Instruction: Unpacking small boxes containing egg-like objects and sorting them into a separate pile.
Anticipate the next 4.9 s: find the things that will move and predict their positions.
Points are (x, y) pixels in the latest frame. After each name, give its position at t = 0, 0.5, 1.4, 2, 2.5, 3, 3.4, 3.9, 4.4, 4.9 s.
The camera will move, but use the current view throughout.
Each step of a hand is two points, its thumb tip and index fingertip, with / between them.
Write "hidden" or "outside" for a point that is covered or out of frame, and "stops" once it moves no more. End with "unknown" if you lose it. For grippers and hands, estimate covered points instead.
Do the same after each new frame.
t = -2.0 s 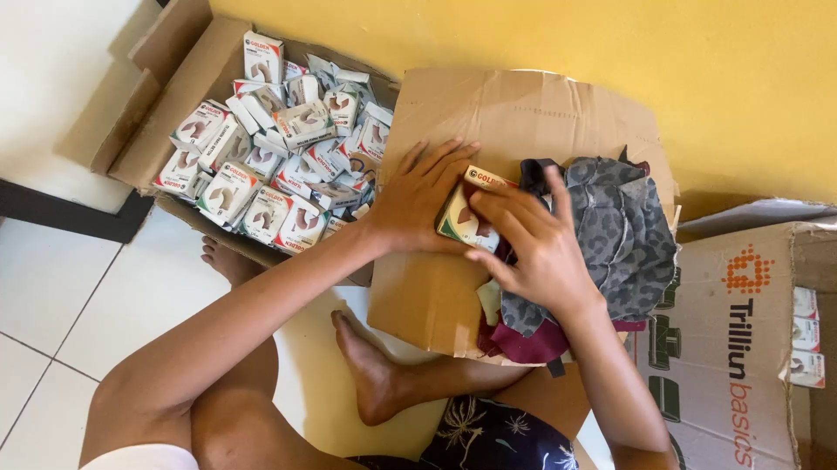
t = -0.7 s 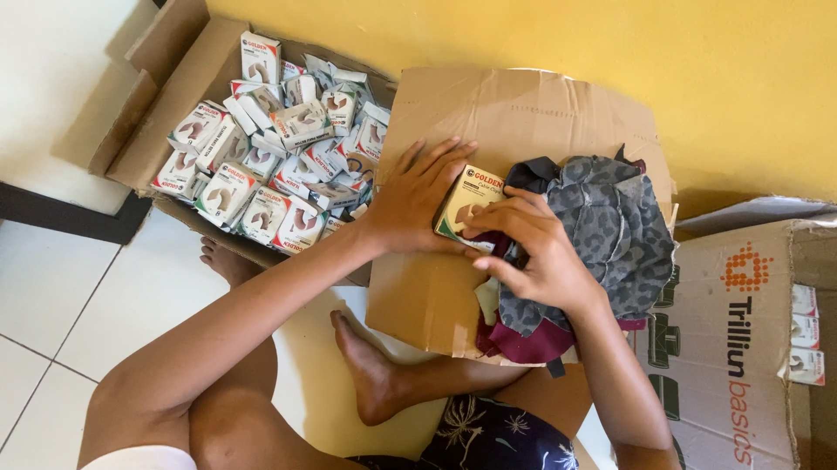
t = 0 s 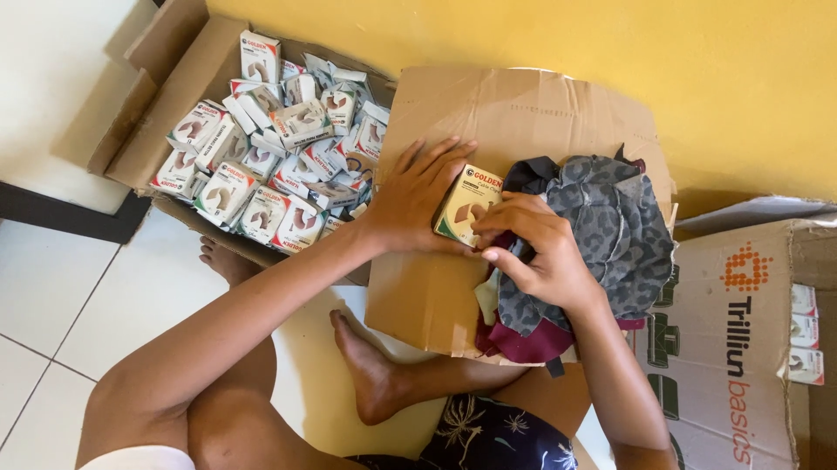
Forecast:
maroon cloth: (502, 239) (503, 241) (487, 214) (487, 213) (476, 222) (491, 219) (496, 211) (507, 212) (507, 221) (500, 209)
left hand: (475, 254)/(466, 159) (476, 256)/(465, 158) (476, 252)/(467, 158) (474, 251)/(467, 160) (475, 251)/(467, 161) (474, 253)/(467, 160) (474, 253)/(466, 158) (473, 257)/(466, 153) (475, 240)/(450, 147) (476, 236)/(446, 150)
right hand: (478, 250)/(480, 225) (491, 240)/(485, 220) (471, 241)/(475, 190) (468, 237)/(473, 180) (466, 253)/(469, 210) (466, 259)/(467, 233) (479, 238)/(478, 222) (502, 217)/(499, 226) (488, 220)/(494, 198) (487, 228)/(485, 212)

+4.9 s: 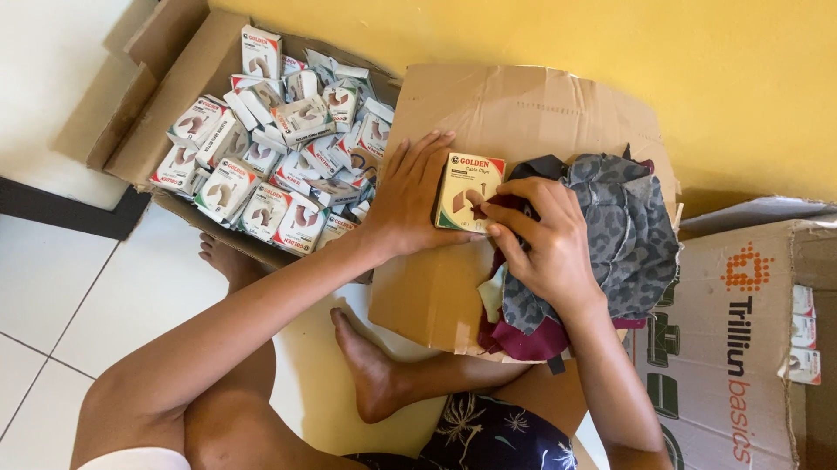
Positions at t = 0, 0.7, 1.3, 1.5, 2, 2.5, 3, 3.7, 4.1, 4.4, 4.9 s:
small Golden cable clips box: (469, 193) (468, 196) (480, 215) stops
maroon cloth: (505, 208) (501, 202) (498, 199) (499, 200) (494, 215) (491, 210) (488, 205) (485, 207) (488, 217) stops
left hand: (479, 234)/(449, 148) (479, 237)/(447, 147) (483, 265)/(468, 160) (480, 262)/(470, 162) (478, 259)/(468, 161) (479, 255)/(469, 165) stops
right hand: (491, 227)/(489, 210) (480, 230)/(479, 201) (482, 223)/(480, 186) (481, 222)/(482, 180) (475, 244)/(473, 219) (474, 236)/(470, 207) (473, 243)/(475, 218) (469, 246)/(463, 211) (469, 248)/(461, 222) (469, 260)/(460, 230) (470, 263)/(465, 235)

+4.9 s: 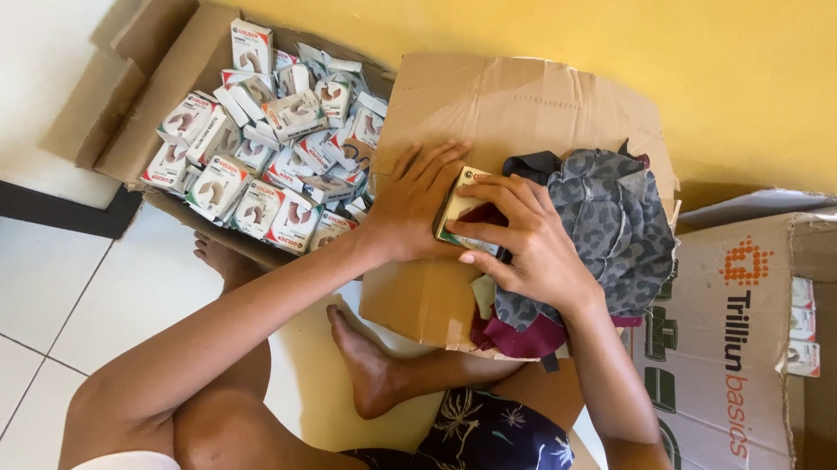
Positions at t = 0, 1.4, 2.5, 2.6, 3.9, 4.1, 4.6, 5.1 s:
small Golden cable clips box: (471, 210) (461, 188) (466, 222) (467, 226) (470, 214) (471, 216) (470, 203) (468, 202)
maroon cloth: (484, 215) (493, 229) (479, 230) (489, 227) (491, 237) (491, 231) (499, 239) (498, 231)
left hand: (475, 249)/(464, 159) (467, 235)/(442, 143) (460, 269)/(464, 170) (466, 273)/(468, 172) (476, 261)/(464, 166) (474, 264)/(464, 167) (475, 249)/(452, 152) (472, 248)/(452, 154)
right hand: (465, 261)/(459, 231) (472, 247)/(476, 205) (472, 265)/(473, 219) (470, 247)/(477, 204) (475, 261)/(472, 228) (487, 237)/(486, 208) (475, 258)/(475, 218) (483, 239)/(489, 213)

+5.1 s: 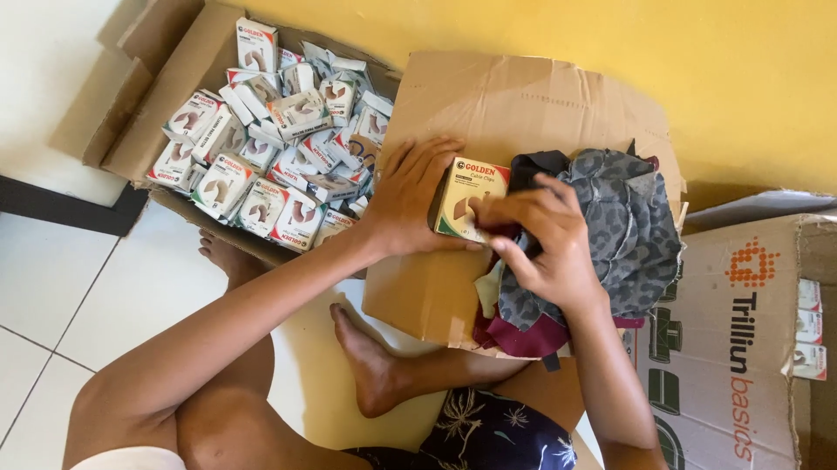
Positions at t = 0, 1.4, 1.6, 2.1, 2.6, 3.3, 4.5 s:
maroon cloth: (502, 230) (489, 202) (487, 212) (488, 218) (497, 239) (502, 239) (484, 225)
right hand: (487, 238)/(493, 212) (471, 238)/(480, 180) (472, 250)/(473, 194) (472, 257)/(475, 200) (480, 261)/(476, 220) (489, 257)/(485, 219) (472, 262)/(477, 207)

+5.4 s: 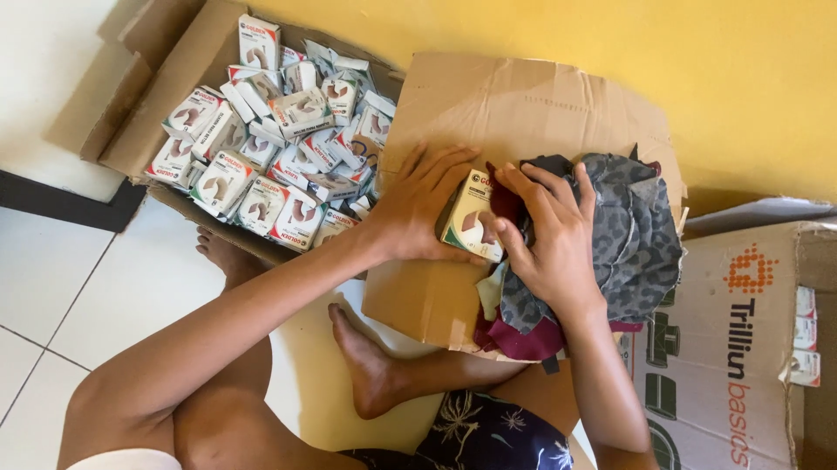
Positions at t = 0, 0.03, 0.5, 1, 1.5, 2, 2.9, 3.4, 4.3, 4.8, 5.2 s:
small Golden cable clips box: (476, 214) (475, 214) (475, 208) (476, 205) (478, 202) (479, 202) (477, 201) stops
maroon cloth: (505, 201) (504, 201) (491, 212) (509, 200) (504, 212) (512, 212) (502, 238) (500, 248) (495, 241) stops
left hand: (477, 264)/(472, 162) (476, 262)/(470, 162) (478, 250)/(464, 157) (480, 252)/(464, 154) (483, 247)/(460, 152) (482, 247)/(462, 154) (482, 248)/(461, 152) (479, 245)/(459, 151) stops
right hand: (492, 215)/(508, 171) (489, 221)/(502, 177) (473, 248)/(484, 195) (498, 211)/(513, 173) (493, 230)/(499, 195) (511, 219)/(512, 192) (488, 260)/(486, 215) (465, 276)/(469, 206) (467, 276)/(472, 210) (459, 292)/(458, 218) (462, 287)/(460, 228)

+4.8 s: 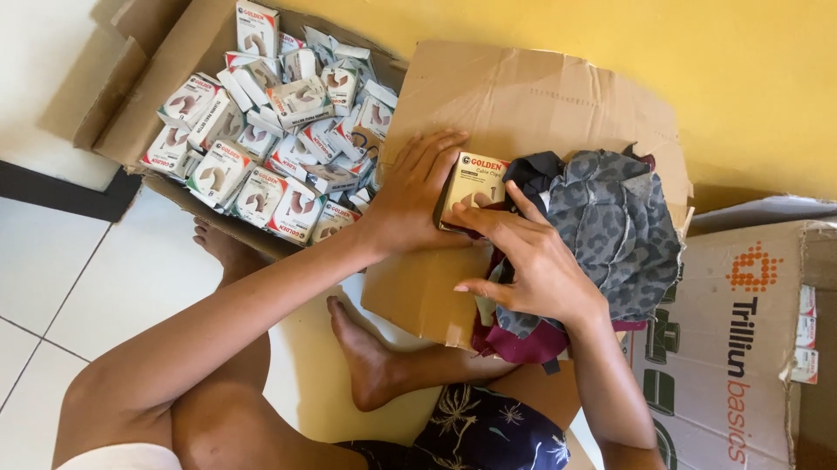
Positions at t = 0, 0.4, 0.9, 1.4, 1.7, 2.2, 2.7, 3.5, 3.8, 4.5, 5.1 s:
maroon cloth: (494, 238) (497, 240) (502, 246) (499, 242) (501, 243) (489, 210) (491, 204) (493, 212) (495, 213) (503, 214) (502, 208)
right hand: (461, 290)/(460, 214) (463, 285)/(462, 225) (466, 268)/(469, 200) (465, 270)/(461, 212) (472, 261)/(471, 218) (480, 235)/(486, 199) (487, 224)/(490, 184) (480, 243)/(480, 220) (480, 234)/(481, 206) (504, 217)/(501, 216) (502, 220)/(499, 213)

